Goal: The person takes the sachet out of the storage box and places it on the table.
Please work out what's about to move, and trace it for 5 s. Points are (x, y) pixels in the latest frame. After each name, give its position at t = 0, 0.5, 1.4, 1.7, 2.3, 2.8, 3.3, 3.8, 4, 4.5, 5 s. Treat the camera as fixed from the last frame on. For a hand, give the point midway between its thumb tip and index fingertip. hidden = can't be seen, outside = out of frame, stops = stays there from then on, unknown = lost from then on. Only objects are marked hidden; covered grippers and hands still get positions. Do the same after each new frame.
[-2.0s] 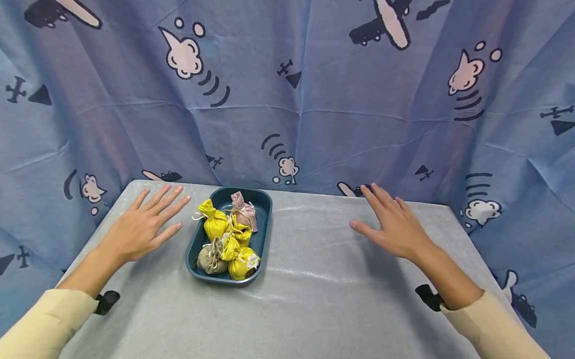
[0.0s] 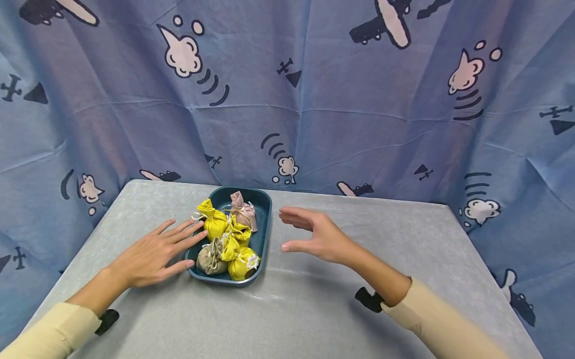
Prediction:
yellow drawstring sachet: (241, 262) (241, 262) (241, 262) (241, 262) (238, 262) (238, 264) (240, 264) (245, 255) (252, 247) (276, 224) (306, 219)
right hand: (290, 228) (265, 241) (241, 251) (237, 249) (233, 248) (235, 253) (240, 254) (246, 239) (252, 229) (281, 203) (312, 200)

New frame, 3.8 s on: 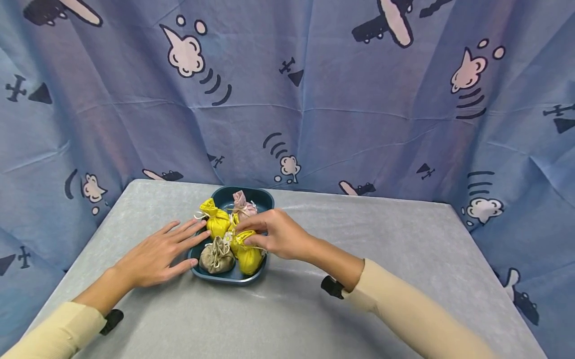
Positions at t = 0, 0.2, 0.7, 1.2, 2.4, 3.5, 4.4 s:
yellow drawstring sachet: (248, 254) (255, 246) (280, 224) (309, 219) stops
right hand: (249, 238) (255, 228) (284, 202) (315, 199) (317, 200) (242, 236) (218, 250)

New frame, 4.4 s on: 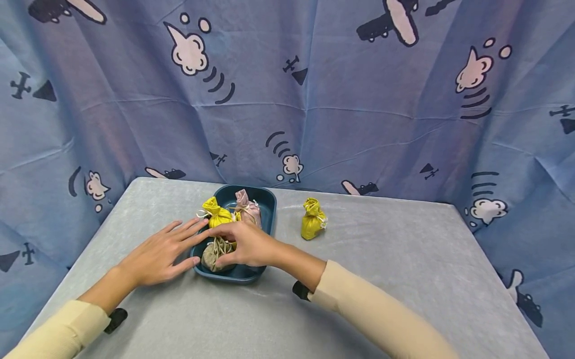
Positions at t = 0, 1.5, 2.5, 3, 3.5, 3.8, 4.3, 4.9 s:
grey-beige drawstring sachet: (217, 256) (217, 259) (239, 244) (267, 229) (292, 230) (296, 234) (296, 237) (290, 236)
right hand: (220, 248) (222, 252) (250, 230) (280, 213) (305, 216) (307, 220) (304, 224) (297, 217)

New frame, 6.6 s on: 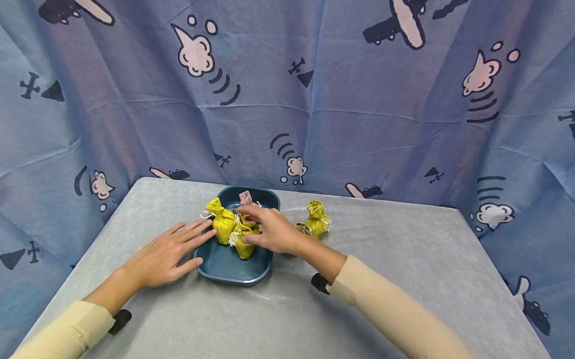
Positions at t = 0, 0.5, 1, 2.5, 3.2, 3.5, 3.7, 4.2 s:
yellow drawstring sachet: (243, 240) (243, 240) (242, 240) (261, 232) (303, 225) (326, 222) (333, 228) (345, 235)
right hand: (249, 225) (244, 223) (246, 222) (264, 211) (309, 203) (332, 203) (341, 208) (354, 217)

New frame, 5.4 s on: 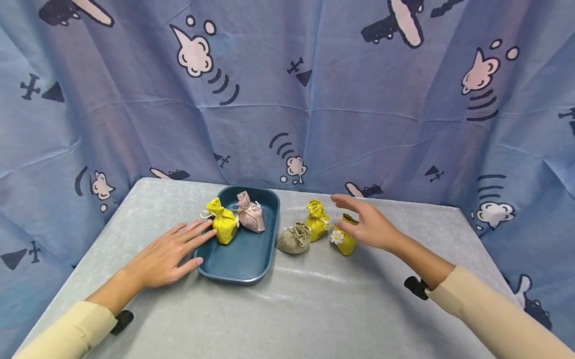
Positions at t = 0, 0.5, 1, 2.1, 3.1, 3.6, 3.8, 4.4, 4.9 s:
pink drawstring sachet: (251, 214) (251, 214) (251, 214) (251, 214) (246, 213) (248, 214) (248, 214) (259, 200) (271, 198)
right hand: (341, 209) (312, 196) (287, 197) (251, 199) (244, 200) (244, 198) (248, 197) (265, 181) (279, 178)

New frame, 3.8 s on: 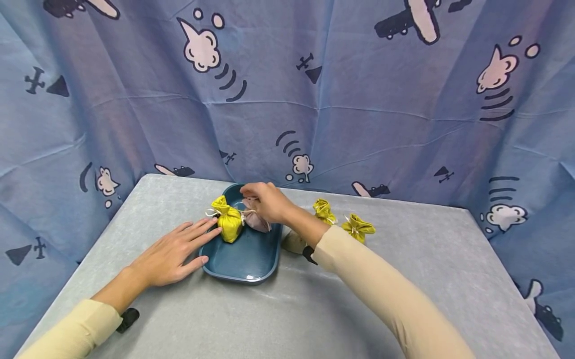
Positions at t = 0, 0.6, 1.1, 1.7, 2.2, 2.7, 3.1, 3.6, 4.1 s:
pink drawstring sachet: (256, 215) (268, 201) (281, 200) (311, 203) (332, 216) (342, 237) (339, 248) (333, 254) (330, 257)
right hand: (254, 196) (272, 181) (288, 178) (322, 179) (347, 193) (352, 215) (347, 227) (339, 237) (334, 236)

